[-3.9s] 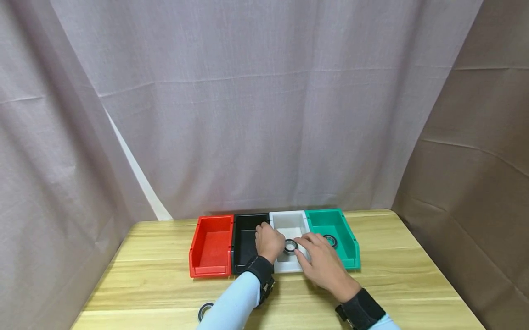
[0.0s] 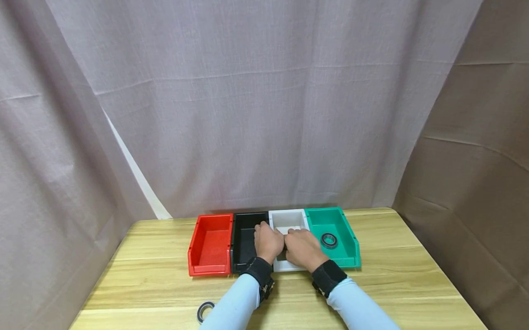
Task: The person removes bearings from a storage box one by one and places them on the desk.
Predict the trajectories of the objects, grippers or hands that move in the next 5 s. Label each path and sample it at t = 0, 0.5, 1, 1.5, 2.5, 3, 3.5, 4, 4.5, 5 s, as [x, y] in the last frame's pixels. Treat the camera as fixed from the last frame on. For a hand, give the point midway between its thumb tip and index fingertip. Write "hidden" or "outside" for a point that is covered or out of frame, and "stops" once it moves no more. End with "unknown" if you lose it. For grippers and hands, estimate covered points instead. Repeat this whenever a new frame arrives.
black and silver ring bearing: hidden [288, 245] [291, 246] [296, 257] [301, 277] [299, 299] stops
right hand: [299, 248] [295, 243] [297, 244] [299, 255] [304, 275] [303, 299] [303, 301] [304, 301] [304, 301] [311, 272]

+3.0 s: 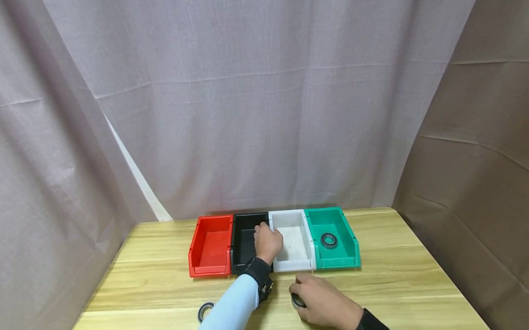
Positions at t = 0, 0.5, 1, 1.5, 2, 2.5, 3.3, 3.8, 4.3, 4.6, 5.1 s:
left hand: [279, 226] [278, 226] [279, 226] [279, 225] [278, 218] [285, 232] [287, 248] [296, 237] [310, 226] [314, 220] [316, 224]
right hand: [303, 299] [303, 301] [304, 301] [304, 301] [310, 272] [323, 252] [330, 248] [333, 243] [339, 240] [339, 239] [337, 236]

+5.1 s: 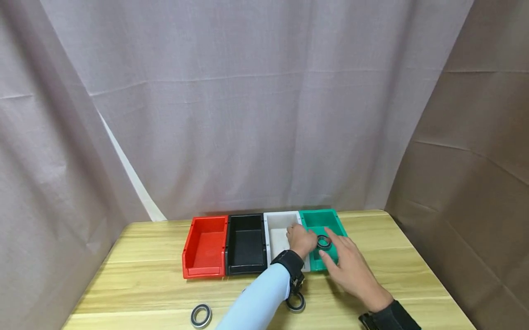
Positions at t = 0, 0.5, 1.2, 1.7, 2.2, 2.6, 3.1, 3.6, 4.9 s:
right hand: [331, 238] [333, 240] [332, 241] [332, 239] [329, 238] [322, 237] [320, 238] [321, 241] [325, 237]

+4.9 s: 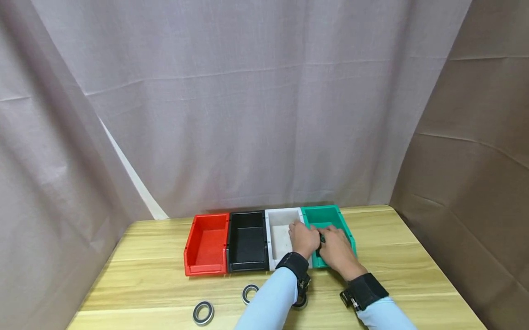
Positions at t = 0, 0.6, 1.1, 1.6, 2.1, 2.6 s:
black and silver ring bearing: [322, 240] [332, 253] [337, 262] [337, 281] [338, 290] [336, 290]
right hand: [327, 234] [335, 247] [339, 257] [338, 277] [340, 290] [338, 291]

